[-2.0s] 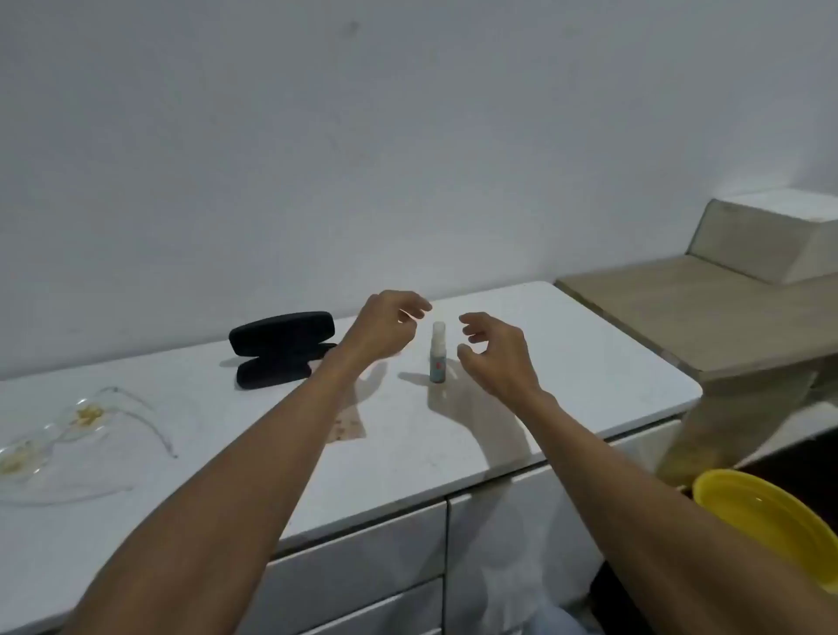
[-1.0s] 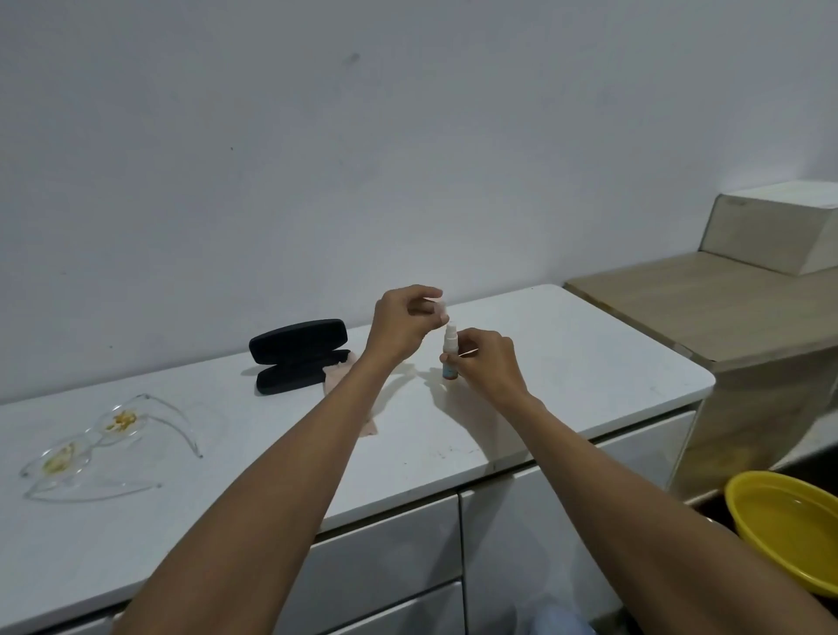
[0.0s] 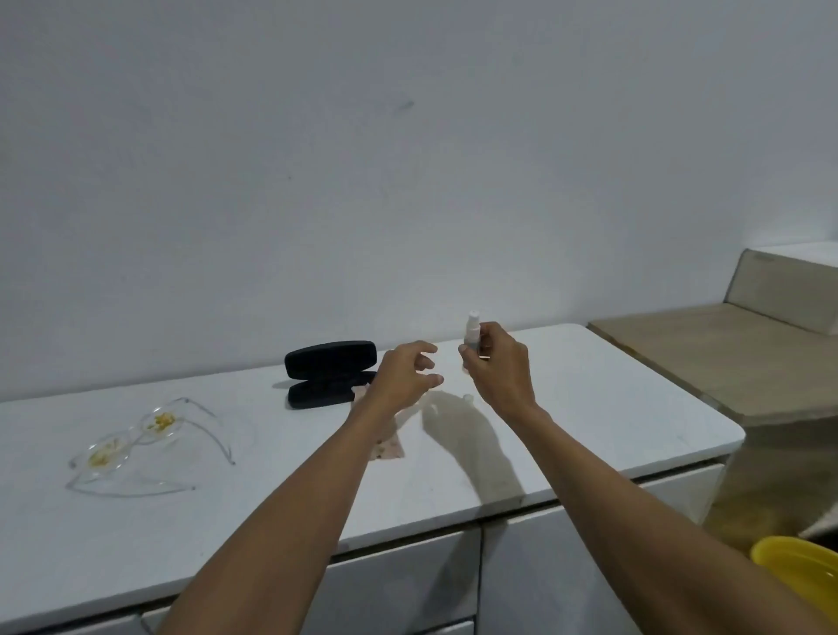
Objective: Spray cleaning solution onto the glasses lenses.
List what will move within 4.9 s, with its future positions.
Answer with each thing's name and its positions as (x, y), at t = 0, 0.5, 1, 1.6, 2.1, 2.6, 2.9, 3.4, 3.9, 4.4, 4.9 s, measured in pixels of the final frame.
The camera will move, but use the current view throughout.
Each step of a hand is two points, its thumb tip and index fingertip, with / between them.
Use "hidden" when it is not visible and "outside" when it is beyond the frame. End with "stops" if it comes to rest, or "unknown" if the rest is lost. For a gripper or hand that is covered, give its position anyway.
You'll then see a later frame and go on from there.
small spray bottle: (473, 340) (279, 341) (199, 373) (230, 363) (268, 364) (277, 384) (235, 404) (202, 395) (202, 394) (212, 398) (148, 422)
clear-framed glasses: (134, 437) (134, 437) (134, 437) (139, 433) (142, 435) (140, 414) (158, 396) (170, 389) stops
left hand: (440, 381)/(434, 353) (230, 364)/(228, 338) (29, 491)/(68, 455) (64, 477)/(80, 459) (74, 468)/(78, 450) (78, 454)/(69, 441) (96, 430)/(84, 421) (99, 415)/(88, 406) (98, 417)/(85, 409) stops
right hand: (468, 348)/(470, 344) (275, 352)/(268, 298) (197, 390)/(180, 339) (225, 379)/(212, 330) (265, 378)/(260, 330) (273, 395)/(266, 350) (227, 407)/(214, 378) (187, 395)/(180, 358) (199, 391)/(185, 356) (208, 391)/(201, 375) (140, 418)/(121, 383)

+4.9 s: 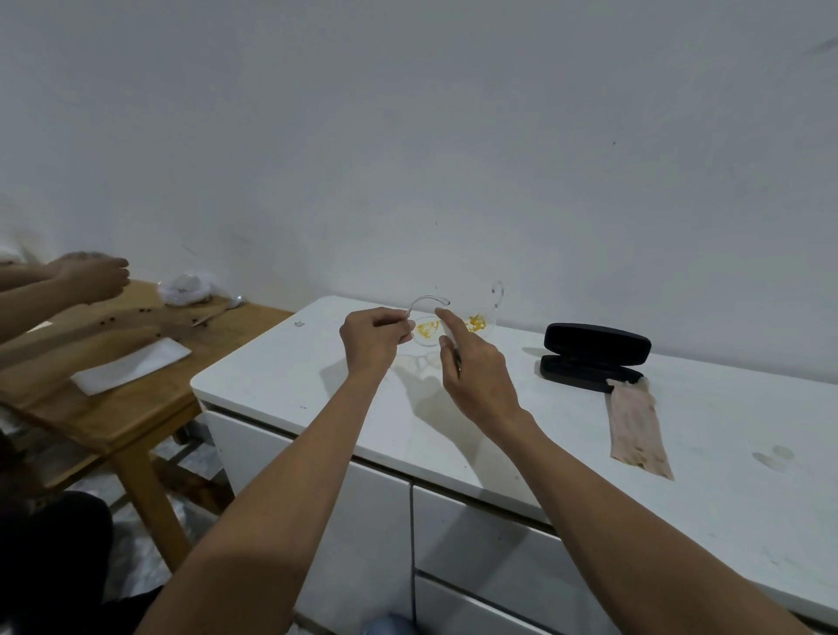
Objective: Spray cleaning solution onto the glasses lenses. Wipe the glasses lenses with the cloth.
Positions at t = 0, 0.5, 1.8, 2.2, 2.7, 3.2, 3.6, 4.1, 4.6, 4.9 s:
small spray bottle: (450, 344) (453, 343) (495, 340) (471, 344) (462, 347) (493, 346) (701, 314) outside outside outside
clear-framed glasses: (453, 323) (452, 324) (449, 306) (458, 300) (461, 300) (463, 304) (521, 313) (598, 347) (588, 349) (570, 347)
left hand: (412, 328)/(405, 319) (411, 328)/(405, 319) (407, 313)/(401, 304) (416, 306)/(410, 297) (418, 307)/(413, 298) (420, 311)/(416, 302) (478, 317)/(472, 308) (550, 342)/(543, 332) (540, 344)/(535, 334) (526, 343)/(520, 333)
right hand: (446, 340)/(440, 307) (453, 337)/(448, 314) (492, 320)/(489, 311) (467, 325)/(462, 313) (460, 330)/(453, 311) (497, 327)/(491, 315) (687, 304)/(691, 296) outside outside (726, 363)/(726, 340)

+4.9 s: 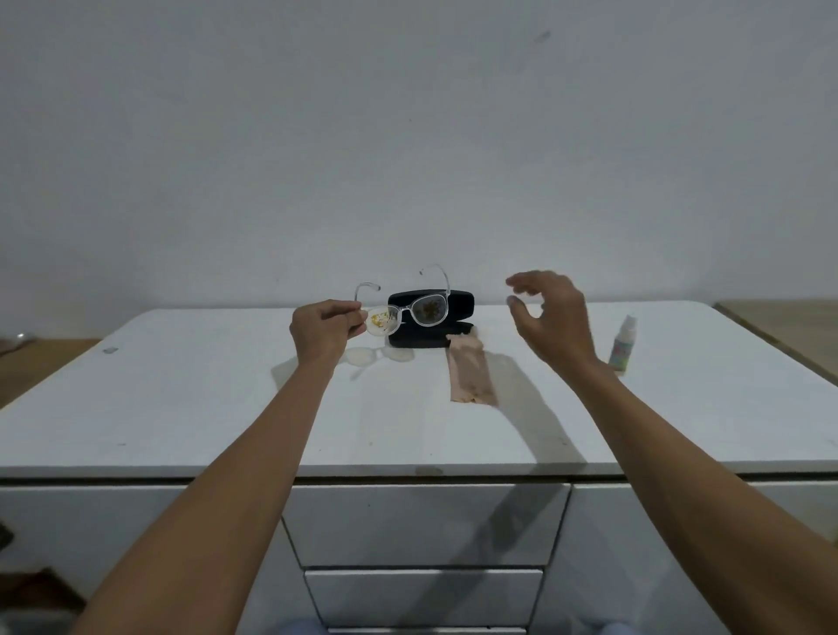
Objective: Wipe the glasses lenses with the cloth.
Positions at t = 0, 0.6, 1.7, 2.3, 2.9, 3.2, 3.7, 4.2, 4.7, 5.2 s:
clear-framed glasses: (405, 313) (372, 320) (384, 309) (378, 305) (379, 303) (386, 296) (378, 314) (394, 281) (376, 301) (387, 290)
pinkish-beige cleaning cloth: (470, 368) (465, 363) (406, 317) (401, 316) (401, 313) (402, 301) (403, 334) (410, 280) (395, 325) (412, 291)
left hand: (364, 317)/(358, 309) (330, 326)/(324, 319) (338, 318)/(334, 312) (333, 310)/(326, 303) (331, 312)/(328, 304) (343, 305)/(342, 299) (331, 319)/(328, 312) (346, 299)/(346, 292) (324, 304)/(325, 297) (337, 302)/(337, 296)
right hand: (517, 300)/(514, 281) (460, 394)/(453, 378) (411, 290)/(413, 287) (415, 297)/(408, 290) (410, 290)/(408, 283) (411, 282)/(411, 275) (410, 321)/(404, 321) (414, 266)/(414, 265) (405, 315)/(397, 323) (419, 282)/(410, 280)

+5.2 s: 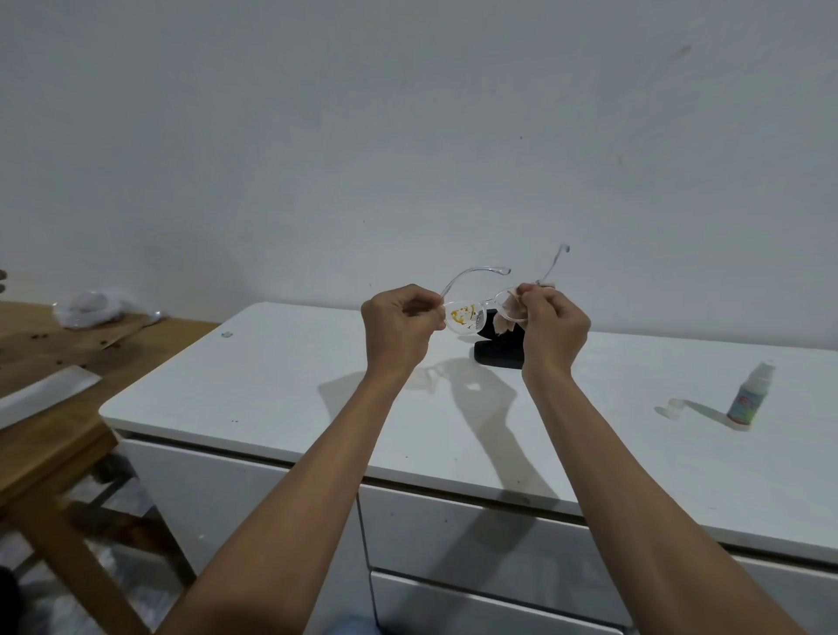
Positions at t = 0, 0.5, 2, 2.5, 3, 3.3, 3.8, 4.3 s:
pinkish-beige cleaning cloth: (512, 310) (497, 317) (504, 316) (507, 341) (515, 297) (502, 315) (519, 314) (501, 334)
right hand: (521, 302)/(512, 299) (508, 304)/(495, 301) (516, 299)/(504, 287) (514, 326)/(509, 340) (531, 284)/(516, 273) (510, 298)/(501, 300) (532, 305)/(517, 297) (512, 322)/(498, 316)

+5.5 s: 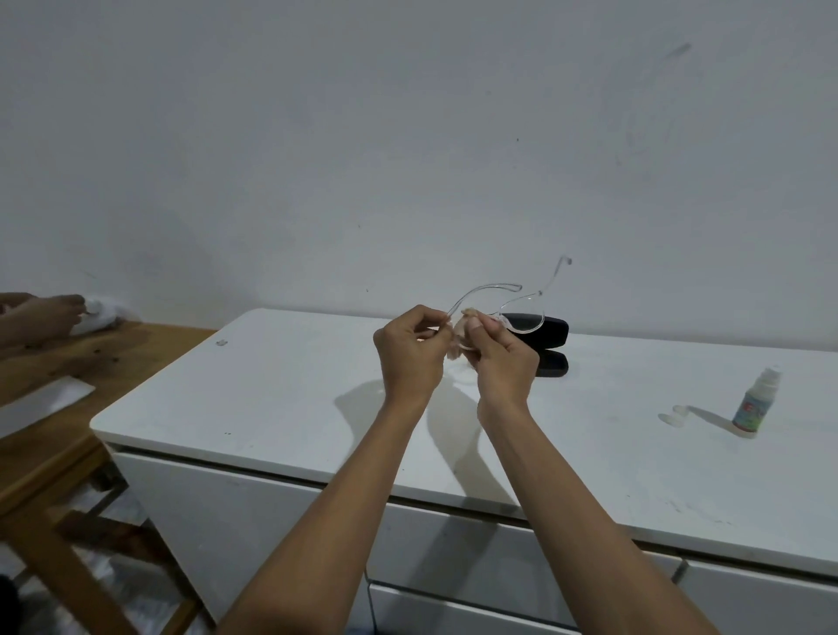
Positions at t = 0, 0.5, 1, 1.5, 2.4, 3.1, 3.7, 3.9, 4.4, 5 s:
clear-framed glasses: (494, 318) (476, 312) (487, 298) (478, 305) (478, 295) (489, 293) (472, 298) (475, 299) (488, 295) (478, 310)
pinkish-beige cleaning cloth: (463, 334) (435, 347) (456, 321) (440, 354) (444, 332) (452, 315) (442, 335) (443, 350) (450, 328) (441, 356)
left hand: (445, 328)/(447, 325) (422, 317)/(425, 310) (439, 317)/(437, 313) (424, 318)/(427, 314) (428, 319)/(431, 316) (430, 309)/(433, 303) (419, 316)/(424, 309) (421, 319)/(420, 314) (434, 312)/(438, 310) (420, 322)/(424, 319)
right hand: (469, 325)/(467, 315) (437, 331)/(429, 330) (464, 313)/(461, 302) (445, 329)/(442, 347) (446, 318)/(438, 318) (460, 303)/(452, 295) (445, 321)/(438, 334) (451, 326)/(442, 341) (451, 314)/(444, 319) (446, 332)/(438, 350)

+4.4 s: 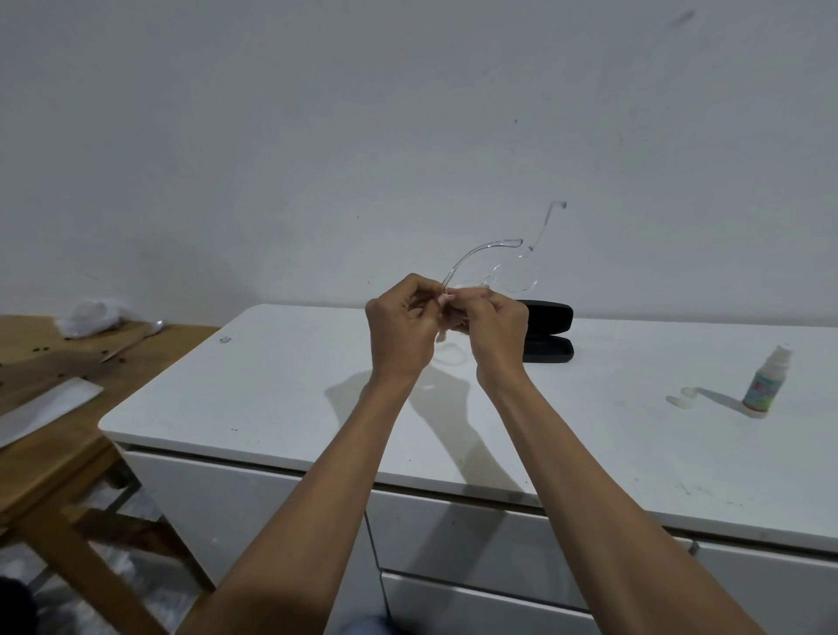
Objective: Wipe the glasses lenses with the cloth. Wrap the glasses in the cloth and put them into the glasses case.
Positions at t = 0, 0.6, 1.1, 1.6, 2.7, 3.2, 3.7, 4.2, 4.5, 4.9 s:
clear-framed glasses: (488, 281) (479, 298) (485, 294) (475, 302) (344, 342) (334, 351) (345, 352) stops
pinkish-beige cleaning cloth: (452, 317) (444, 345) (453, 318) (438, 343) (475, 335) (475, 317) (493, 310) (538, 290) (557, 308) (546, 305)
left hand: (435, 301)/(440, 300) (421, 312)/(425, 309) (424, 313)/(428, 311) (415, 313)/(420, 308) (299, 357)/(306, 349) (286, 374)/(299, 361) (328, 333)/(333, 306) (516, 275)/(514, 282) (528, 268)/(526, 269) (518, 250)/(517, 253)
right hand: (453, 302)/(446, 308) (448, 322)/(441, 339) (459, 307)/(447, 304) (443, 322)/(435, 330) (486, 321)/(475, 325) (472, 310)/(462, 308) (484, 297)/(474, 299) (531, 260)/(517, 277) (543, 259)/(540, 273) (560, 267)/(556, 270)

